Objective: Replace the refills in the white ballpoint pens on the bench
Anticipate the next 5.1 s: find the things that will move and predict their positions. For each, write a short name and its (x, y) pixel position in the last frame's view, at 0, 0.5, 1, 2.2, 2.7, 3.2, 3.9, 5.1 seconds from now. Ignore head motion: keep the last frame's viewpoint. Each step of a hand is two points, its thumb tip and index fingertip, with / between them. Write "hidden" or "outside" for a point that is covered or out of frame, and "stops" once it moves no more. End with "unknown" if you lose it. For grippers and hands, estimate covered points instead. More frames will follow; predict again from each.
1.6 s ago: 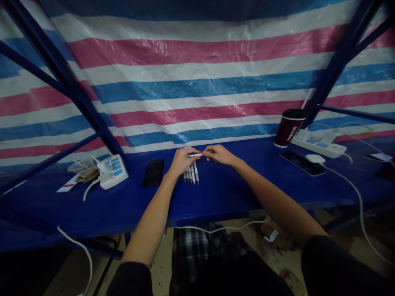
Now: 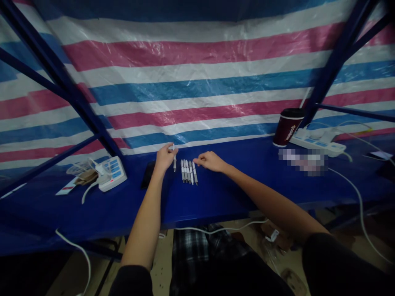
white ballpoint pen: (175, 159) (181, 170) (180, 174) stops
white ballpoint pen: (195, 173) (199, 171) (204, 168) (198, 154) (196, 154) (197, 155) (196, 154) (187, 156)
left hand: (179, 149)/(176, 144) (182, 160)/(180, 158) (183, 154)/(180, 148) (199, 156)/(199, 157) (197, 156)/(199, 155) (198, 157)/(200, 156) (197, 157)/(198, 160) (193, 155)/(198, 153)
right hand: (192, 160)/(199, 167) (196, 168)/(205, 169) (199, 166)/(203, 167) (199, 154)/(199, 156) (198, 152)/(201, 151) (198, 155)/(200, 152) (199, 156)/(199, 153) (201, 152)/(202, 154)

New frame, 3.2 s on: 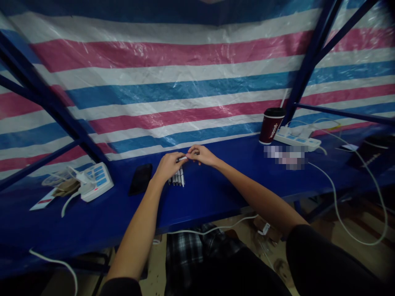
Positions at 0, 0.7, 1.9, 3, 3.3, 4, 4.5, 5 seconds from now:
white ballpoint pen: (186, 157) (184, 157) (175, 159) (166, 150) (172, 153) (180, 157) (179, 157) (184, 158)
left hand: (187, 159)/(189, 158) (186, 159)/(187, 162) (182, 158)/(187, 156) (173, 148)/(170, 146) (180, 154)/(177, 151) (187, 157)/(187, 156) (185, 157)/(185, 156) (190, 160)/(189, 156)
right hand: (187, 158)/(189, 155) (188, 158)/(188, 156) (189, 154)/(191, 156) (197, 143)/(199, 145) (195, 147)/(197, 149) (194, 148)/(194, 150) (197, 153)/(196, 150) (192, 159)/(193, 154)

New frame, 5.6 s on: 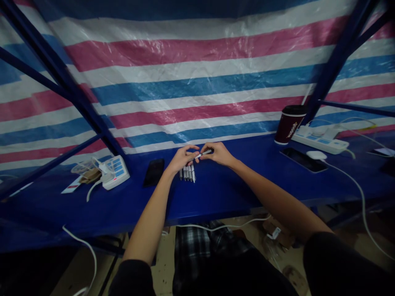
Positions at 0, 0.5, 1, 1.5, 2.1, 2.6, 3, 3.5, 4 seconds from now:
white ballpoint pen: (198, 155) (198, 156) (196, 155) (197, 155) (197, 155) (194, 146) (195, 147) (189, 148) (178, 170)
left hand: (201, 153)/(199, 150) (200, 156)/(199, 150) (201, 156)/(200, 153) (202, 156)/(200, 154) (201, 156)/(201, 154) (198, 150)/(192, 136) (197, 151)/(190, 133) (187, 144)/(182, 133) (181, 162)/(177, 155)
right hand: (200, 158)/(202, 154) (200, 158)/(201, 158) (200, 154)/(202, 156) (200, 151)/(203, 157) (201, 156)/(202, 156) (199, 151)/(200, 156) (198, 152)/(198, 158) (196, 150)/(194, 159) (197, 162)/(201, 167)

